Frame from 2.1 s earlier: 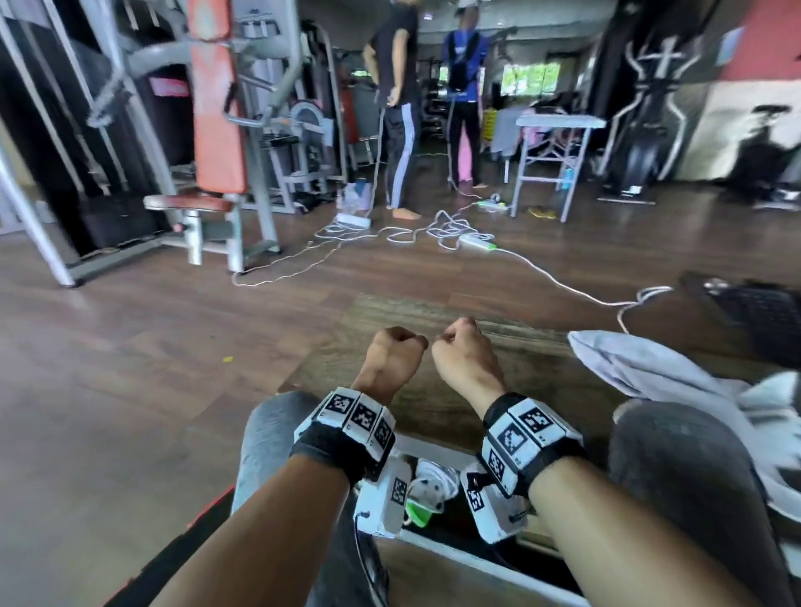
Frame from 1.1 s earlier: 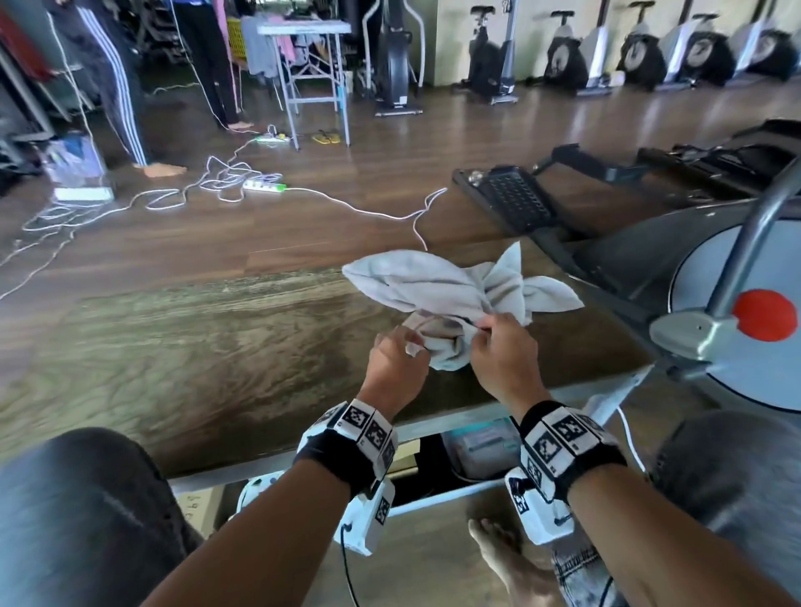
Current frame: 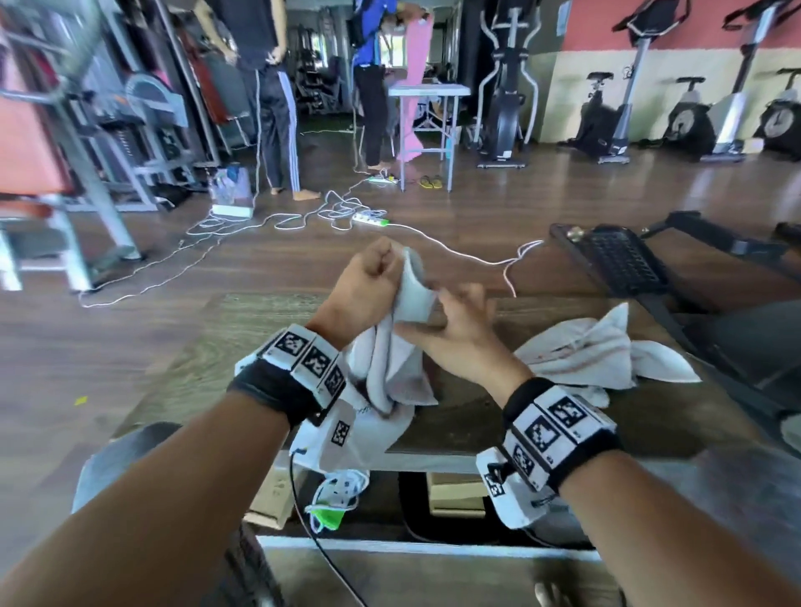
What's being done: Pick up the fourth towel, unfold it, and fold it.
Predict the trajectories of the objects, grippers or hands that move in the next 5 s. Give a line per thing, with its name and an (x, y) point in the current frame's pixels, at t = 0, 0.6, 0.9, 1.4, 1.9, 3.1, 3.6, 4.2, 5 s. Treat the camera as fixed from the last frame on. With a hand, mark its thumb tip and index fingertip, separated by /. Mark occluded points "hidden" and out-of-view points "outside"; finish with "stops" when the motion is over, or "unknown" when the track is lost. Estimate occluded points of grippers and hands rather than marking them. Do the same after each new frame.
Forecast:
white towel with checkered stripe: (388, 350) (359, 327) (350, 350) (377, 413) (392, 417) (375, 387) (394, 410) (409, 272) (382, 242)
left hand: (404, 256)/(410, 269) (292, 338)/(282, 362) (329, 285)/(327, 314) (395, 335)/(381, 316) (380, 350)/(383, 367) (270, 297)/(289, 304) (356, 375)/(348, 387) (377, 245)/(369, 259) (317, 199)/(323, 204)
right hand: (399, 321)/(413, 301) (437, 277)/(423, 244) (386, 326)/(393, 259) (399, 330)/(399, 335) (415, 331)/(412, 302) (433, 355)/(459, 375) (425, 382)/(437, 398) (436, 249)/(445, 265) (448, 229)/(448, 235)

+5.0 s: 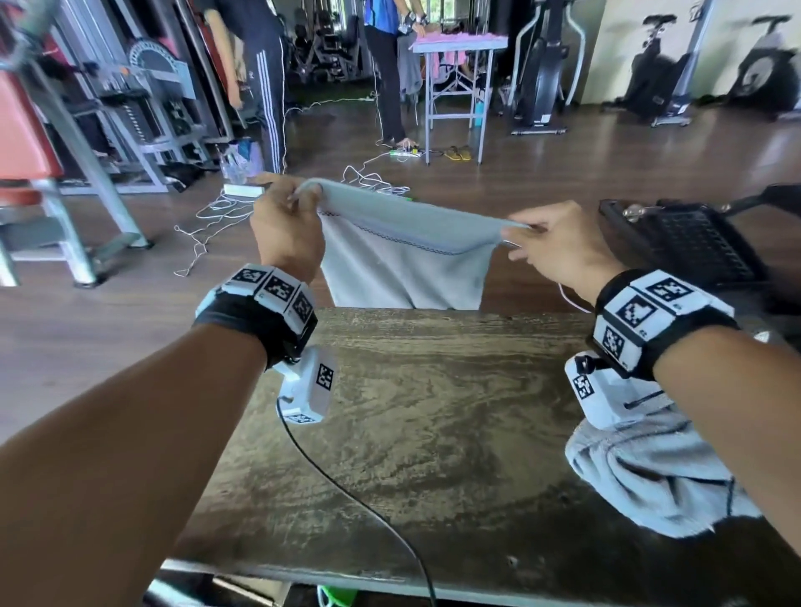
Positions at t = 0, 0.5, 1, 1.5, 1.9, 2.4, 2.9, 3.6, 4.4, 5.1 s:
white towel with checkered stripe: (407, 250) (411, 283) (393, 366) (402, 514) (409, 534) (425, 437) (426, 423) (424, 416) (442, 465) (429, 454)
left hand: (310, 188)/(321, 195) (316, 257)/(319, 269) (267, 366)/(267, 372) (256, 504)/(269, 505) (273, 471)/(271, 490) (334, 326)/(332, 342) (350, 316)/(350, 325) (348, 341)/(343, 342) (459, 417)/(451, 405) (446, 383)/(445, 385)
right hand: (506, 229)/(504, 237) (514, 267)/(508, 269) (526, 380)/(532, 400) (566, 518)/(578, 549) (562, 472)/(560, 495) (529, 338)/(530, 355) (506, 327)/(507, 338) (497, 335)/(503, 337) (472, 404)/(456, 398) (467, 384)/(454, 372)

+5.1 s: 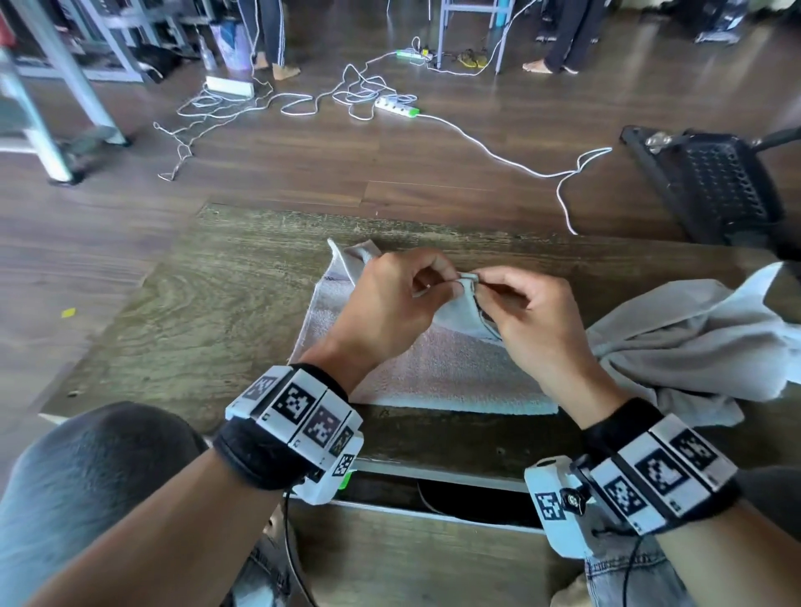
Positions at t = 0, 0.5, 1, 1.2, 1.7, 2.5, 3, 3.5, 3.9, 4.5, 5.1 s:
white towel with checkered stripe: (432, 353) (438, 360) (443, 357) (441, 357) (443, 359) (442, 359) (444, 361) (450, 365) (450, 369) (466, 377) (500, 361)
left hand: (455, 286)/(453, 288) (455, 286)/(457, 286) (459, 287)/(461, 286) (456, 289)/(465, 278) (454, 291)/(460, 288) (449, 289)/(467, 278) (453, 292)/(463, 292) (471, 303)/(467, 297) (475, 328)/(465, 323) (469, 353)/(435, 357) (367, 264)/(334, 265)
right hand: (476, 288)/(465, 274) (479, 293)/(466, 291) (481, 291)/(469, 291) (481, 291)/(467, 293) (479, 291)/(471, 291) (475, 301)/(472, 286) (467, 293)/(470, 302) (473, 299)/(479, 316) (479, 308)/(482, 323) (516, 313)/(506, 320) (736, 154)/(696, 188)

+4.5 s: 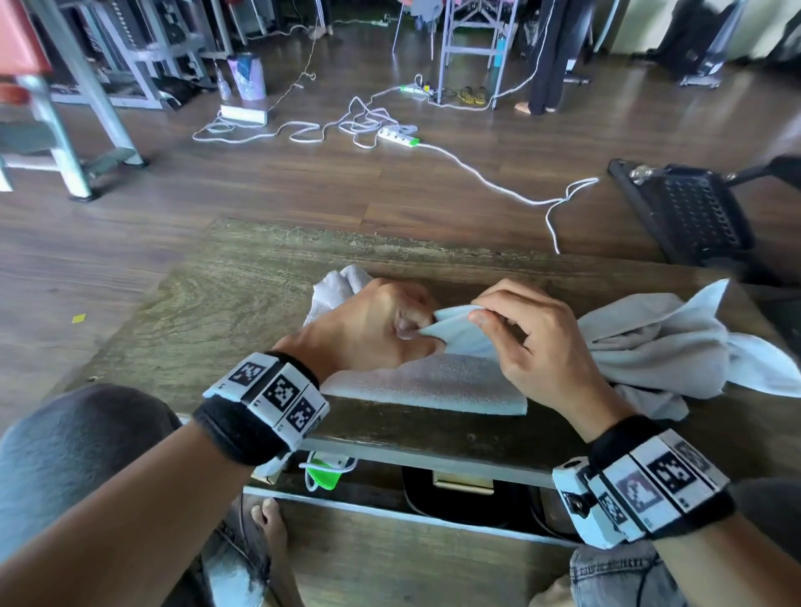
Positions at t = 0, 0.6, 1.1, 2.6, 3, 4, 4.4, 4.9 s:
white towel with checkered stripe: (438, 363) (456, 338) (466, 364) (397, 234) (406, 402) (408, 374) (403, 361) (399, 367)
left hand: (441, 343)/(412, 347) (352, 257)/(327, 259) (371, 328)/(352, 309) (219, 188)/(232, 173) (271, 385)/(285, 384) (313, 327)/(309, 322) (309, 305)/(301, 304) (286, 387)/(289, 375)
right hand: (479, 308)/(472, 315) (621, 180)/(602, 205) (649, 183)/(623, 216) (599, 179)/(590, 194) (565, 363)/(555, 370) (491, 318)/(491, 322) (497, 305)/(499, 313) (522, 392)/(523, 388)

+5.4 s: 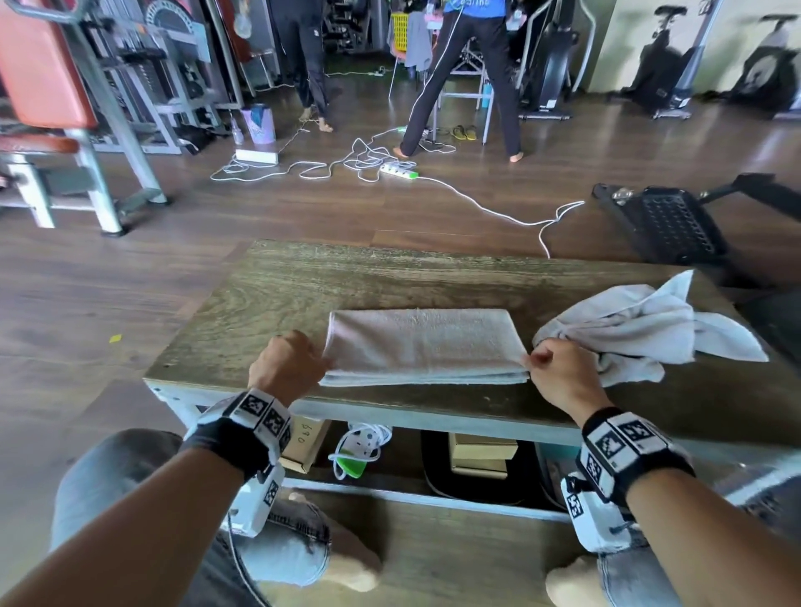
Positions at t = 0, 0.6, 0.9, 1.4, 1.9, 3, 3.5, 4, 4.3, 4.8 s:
white towel with checkered stripe: (425, 347) (420, 347) (424, 363) (423, 365) (427, 365) (421, 362) (427, 358) (441, 352) (437, 347) (439, 369)
left hand: (338, 355)/(312, 367) (363, 380)/(362, 374) (391, 352)/(388, 353) (424, 354)/(422, 325) (422, 355)/(413, 323) (376, 355)/(350, 325) (377, 380)/(343, 365) (396, 349)/(407, 340) (370, 363)/(389, 332) (404, 358)/(389, 377)
right hand: (524, 356)/(532, 371) (488, 379)/(486, 377) (463, 351)/(469, 360) (428, 358)/(430, 331) (453, 355)/(460, 327) (477, 364)/(482, 376) (468, 393)/(476, 345) (459, 424)/(450, 366) (463, 377)/(463, 390) (466, 374)/(470, 394)

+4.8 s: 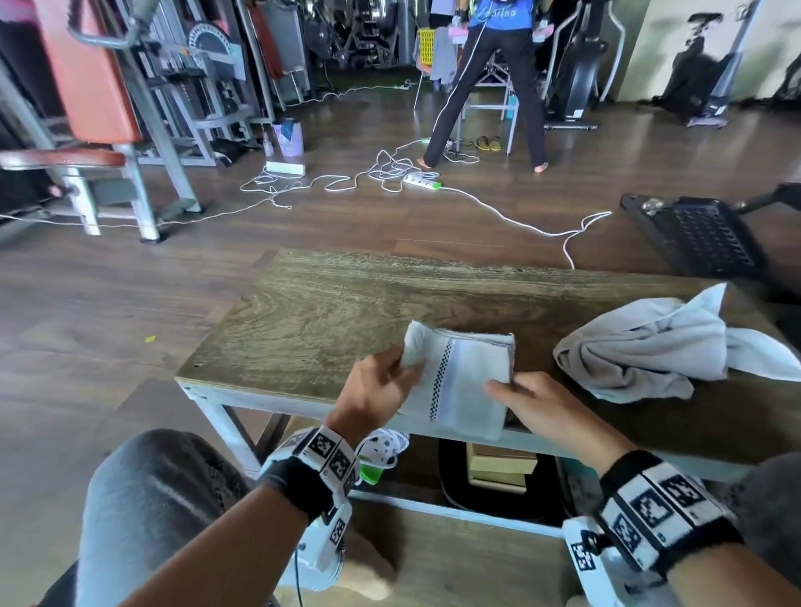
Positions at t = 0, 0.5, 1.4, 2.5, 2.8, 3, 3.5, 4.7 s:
white towel with checkered stripe: (457, 378) (455, 374) (406, 357) (408, 359) (408, 363) (408, 363) (401, 363) (401, 369)
left hand: (422, 366)/(406, 384) (426, 360)/(412, 341) (434, 382)/(441, 353) (408, 348)/(405, 321) (405, 342)/(397, 317) (400, 338)/(391, 314) (380, 333)/(367, 319) (362, 337)/(368, 329)
right hand: (483, 383)/(487, 404) (488, 356)/(504, 343) (457, 402)/(448, 395) (410, 346)/(420, 325) (413, 350)/(420, 326) (417, 351)/(425, 326) (419, 351)/(429, 326) (419, 358)/(420, 329)

